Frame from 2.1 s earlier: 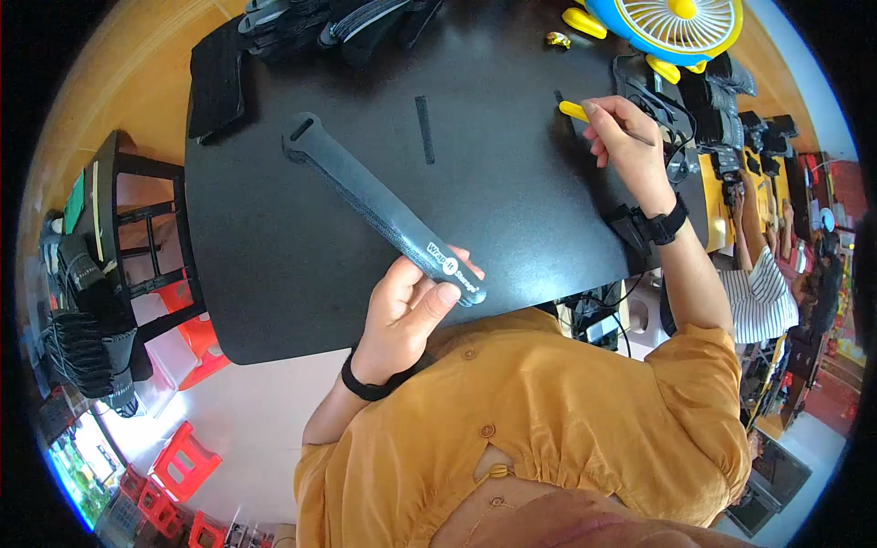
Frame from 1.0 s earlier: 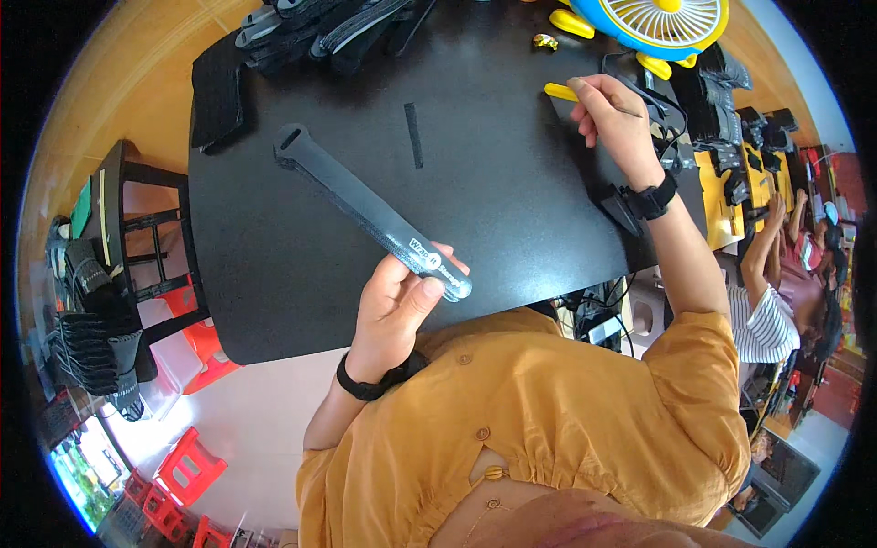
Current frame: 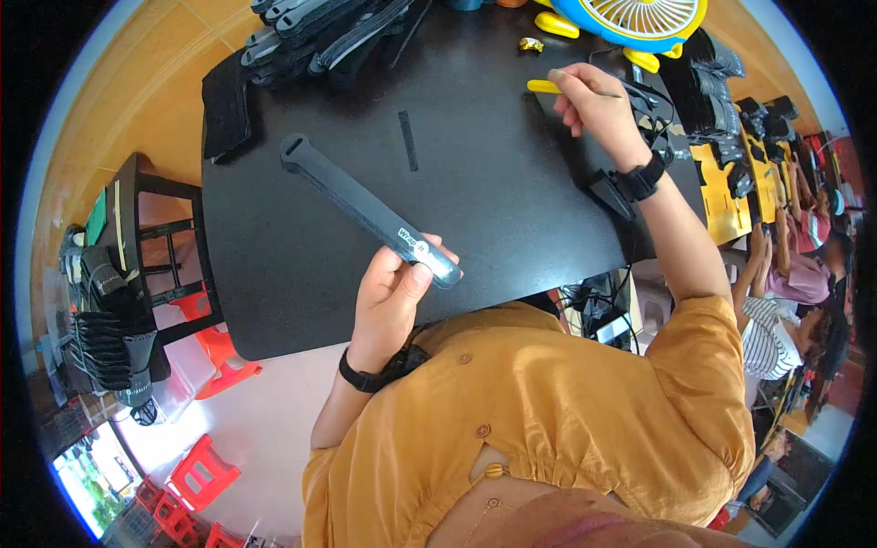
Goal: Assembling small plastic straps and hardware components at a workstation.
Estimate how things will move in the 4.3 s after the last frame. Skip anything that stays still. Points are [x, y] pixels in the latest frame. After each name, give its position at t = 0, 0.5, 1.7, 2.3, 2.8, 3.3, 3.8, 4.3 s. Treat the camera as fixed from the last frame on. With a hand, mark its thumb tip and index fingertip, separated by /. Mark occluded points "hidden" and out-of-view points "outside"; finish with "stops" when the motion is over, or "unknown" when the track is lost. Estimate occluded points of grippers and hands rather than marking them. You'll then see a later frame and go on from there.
stack of black hook-and-loop straps with white logo: [367, 211] [369, 208] [364, 208] [365, 209] [358, 204] stops
yellow-handled metal awl: [573, 89] [576, 86] [569, 91] [566, 90] [599, 108] [470, 255] stops
left hand: [424, 266]/[434, 241] [420, 261]/[431, 236] [412, 255]/[427, 232] [414, 255]/[429, 233] [401, 246]/[419, 220] [389, 232]/[403, 204] stops
right hand: [555, 78]/[549, 84] [558, 75]/[552, 80] [550, 79]/[544, 88] [549, 77]/[544, 87] [582, 115]/[571, 103] [460, 266]/[452, 260] [457, 263]/[452, 249] [457, 261]/[453, 248]

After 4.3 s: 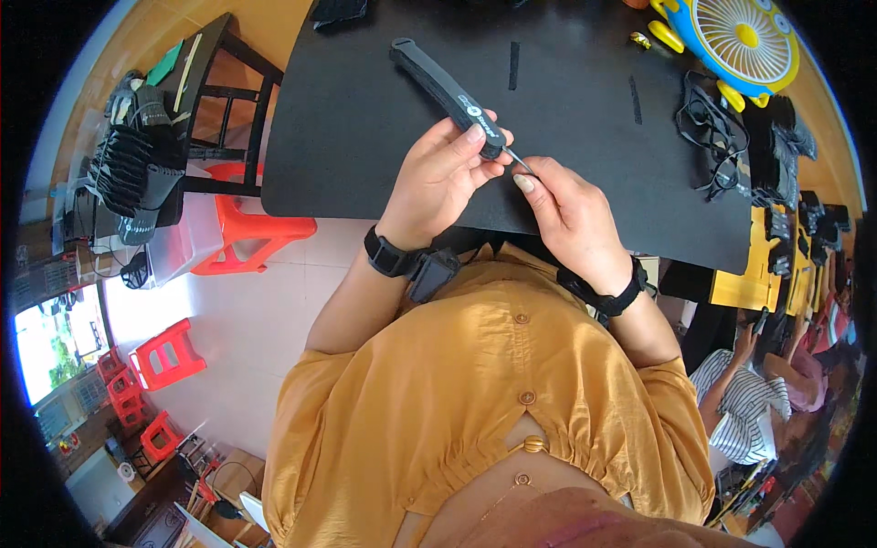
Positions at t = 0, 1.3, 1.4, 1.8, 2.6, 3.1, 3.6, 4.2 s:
right hand: [525, 182]/[523, 171] [525, 185]/[523, 178] [525, 185]/[522, 178] [523, 188]/[524, 187] [525, 186]/[520, 182] [526, 188]/[522, 183] [528, 188]/[522, 183] [528, 190]/[526, 189]

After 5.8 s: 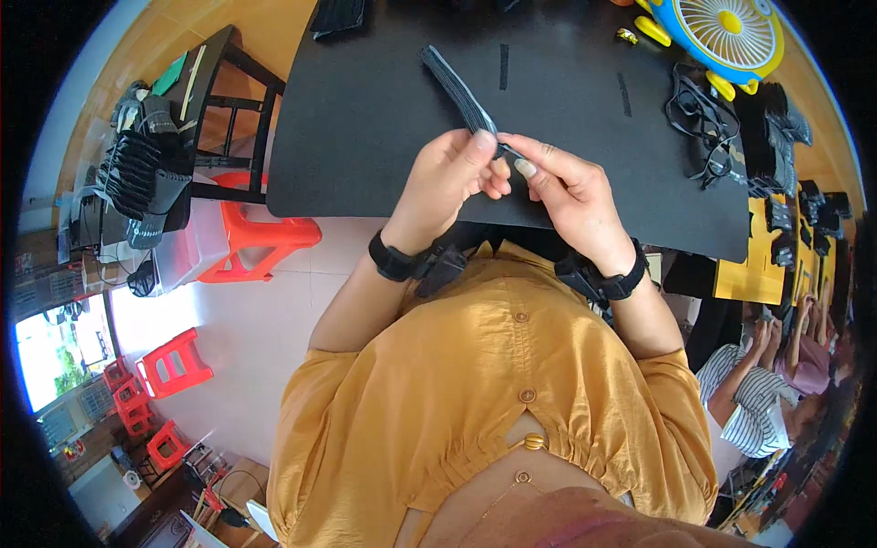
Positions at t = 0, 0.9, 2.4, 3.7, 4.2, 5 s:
stack of black hook-and-loop straps with white logo: [462, 99] [456, 113] [483, 163] [519, 163] stops
single black hook-and-loop strap with white logo: hidden [535, 176] [705, 89] [555, 69] stops
yellow-handled metal awl: [536, 169] [545, 175] [750, 169] [651, 97] stops
left hand: [483, 133]/[502, 147] [485, 166]/[483, 202] [471, 176]/[461, 158] [493, 59]/[476, 66] [497, 60]/[475, 71] [492, 61]/[466, 70]
right hand: [531, 176]/[506, 144] [512, 175]/[500, 150] [770, 149]/[759, 140] [620, 77]/[625, 90] stops

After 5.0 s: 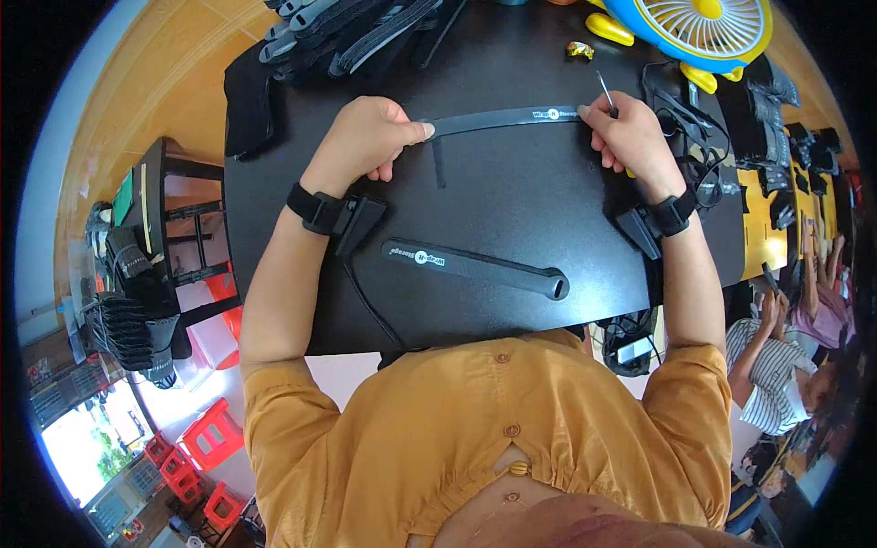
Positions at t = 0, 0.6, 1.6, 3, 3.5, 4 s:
stack of black hook-and-loop straps with white logo: [477, 266] [477, 266] [494, 146] [334, 120] [343, 127] [336, 136]
yellow-handled metal awl: [617, 123] [617, 116] [555, 133] [483, 167] stops
left hand: [428, 129]/[403, 145] [436, 176]/[423, 151] [453, 163]/[486, 165] [391, 138]/[413, 111] [402, 145]/[421, 121] [389, 140]/[409, 124]
right hand: [586, 111]/[590, 119] [588, 107]/[588, 109] [517, 96]/[514, 111] [475, 172]/[470, 159] stops

